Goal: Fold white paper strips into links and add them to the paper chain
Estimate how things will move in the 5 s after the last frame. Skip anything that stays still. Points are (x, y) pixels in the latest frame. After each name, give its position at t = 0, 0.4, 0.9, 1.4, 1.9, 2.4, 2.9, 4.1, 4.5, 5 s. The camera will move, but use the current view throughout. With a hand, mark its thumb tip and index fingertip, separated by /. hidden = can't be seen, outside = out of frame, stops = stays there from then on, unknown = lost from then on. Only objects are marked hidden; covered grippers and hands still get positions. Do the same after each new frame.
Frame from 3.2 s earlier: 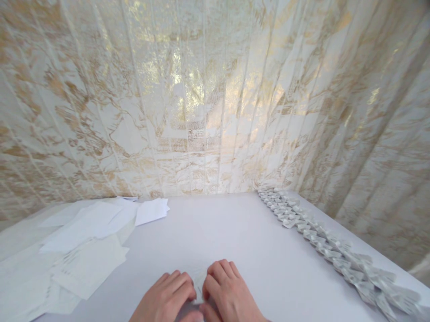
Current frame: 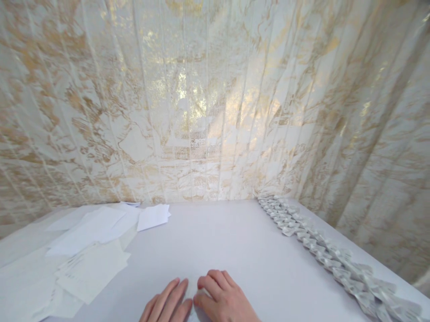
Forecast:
small folded white paper: (191, 304) (190, 295) (206, 289) (203, 293) (201, 292) (202, 295) (199, 287) (198, 287) (195, 288) (199, 297)
right hand: (193, 307)/(197, 302) (192, 311)/(191, 296) (219, 291)/(205, 285) (212, 299)/(202, 294) (212, 300)/(201, 293) (208, 300)/(201, 296) (209, 289)/(206, 296) (216, 290)/(204, 282) (202, 292)/(202, 295) (208, 295)/(203, 296)

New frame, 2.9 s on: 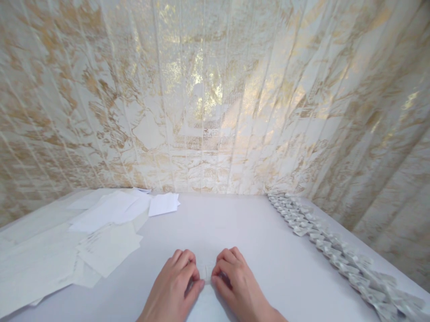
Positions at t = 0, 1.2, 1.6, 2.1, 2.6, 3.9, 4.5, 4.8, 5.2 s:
small folded white paper: (207, 276) (206, 275) (204, 276) (206, 284) (210, 275) (210, 273) (214, 278) (211, 279) (210, 276)
left hand: (199, 279)/(198, 288) (192, 283)/(209, 269) (202, 283)/(204, 277) (197, 287)/(201, 290) (202, 275)/(202, 282) (202, 276)/(208, 270) (198, 275)/(210, 275) (200, 281)/(210, 282) (205, 274)/(206, 283)
right hand: (217, 278)/(213, 284) (223, 280)/(212, 271) (211, 280)/(211, 283) (215, 284)/(211, 285) (217, 272)/(218, 274) (219, 272)/(217, 269) (235, 279)/(217, 273) (226, 277)/(213, 277) (224, 275)/(211, 279)

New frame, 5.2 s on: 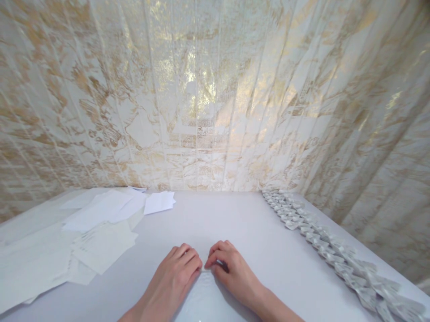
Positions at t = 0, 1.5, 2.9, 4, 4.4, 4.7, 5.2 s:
left hand: (199, 269)/(200, 277) (210, 277)/(207, 262) (201, 266)/(198, 279) (199, 264)/(201, 259) (199, 271)/(199, 273) (198, 273)/(200, 265) (202, 269)/(201, 280)
right hand: (217, 269)/(205, 273) (218, 273)/(199, 276) (204, 264)/(204, 266) (214, 271)/(205, 280) (207, 276)/(203, 280) (203, 280)/(201, 278) (199, 270)/(208, 277)

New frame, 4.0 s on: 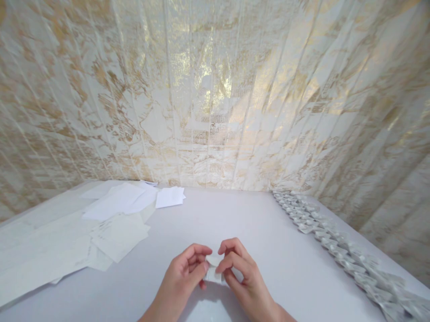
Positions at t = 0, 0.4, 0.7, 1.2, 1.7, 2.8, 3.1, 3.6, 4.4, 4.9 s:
small folded white paper: (214, 267) (212, 273) (213, 269) (214, 270) (212, 271) (216, 257) (214, 255) (213, 256) (215, 269) (215, 269)
left hand: (212, 260)/(213, 255) (211, 267)/(211, 268) (211, 269)/(213, 261) (215, 266)/(214, 276) (212, 258)/(211, 274) (212, 257)/(213, 255) (210, 256)/(211, 252) (213, 260)/(211, 260) (210, 263)/(205, 275) (211, 261)/(210, 257)
right hand: (227, 268)/(218, 276) (220, 273)/(216, 276) (216, 276)/(214, 274) (212, 266)/(220, 273) (215, 261)/(223, 271) (221, 257)/(221, 254) (219, 262)/(218, 258) (219, 262)/(219, 263) (218, 260)/(222, 264) (218, 261)/(220, 258)

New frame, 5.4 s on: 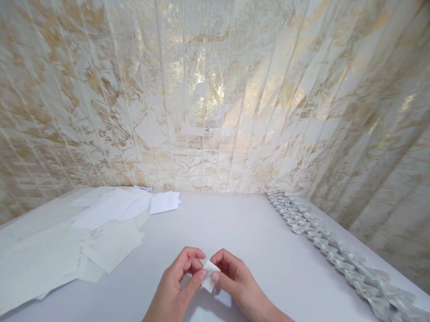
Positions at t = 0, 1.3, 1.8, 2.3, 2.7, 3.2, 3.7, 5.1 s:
small folded white paper: (209, 275) (205, 274) (209, 272) (209, 273) (208, 267) (207, 266) (211, 270) (212, 276)
left hand: (205, 267)/(203, 263) (212, 263)/(202, 288) (214, 272)/(204, 293) (214, 271)/(207, 293) (214, 271)/(210, 277) (207, 271)/(207, 276) (205, 268)/(206, 270) (208, 288)/(211, 274)
right hand: (210, 273)/(211, 271) (209, 278)/(207, 282) (209, 268)/(219, 275) (209, 269)/(213, 270) (213, 262)/(211, 267) (205, 275)/(208, 267) (212, 267)/(210, 271) (213, 262)/(214, 264)

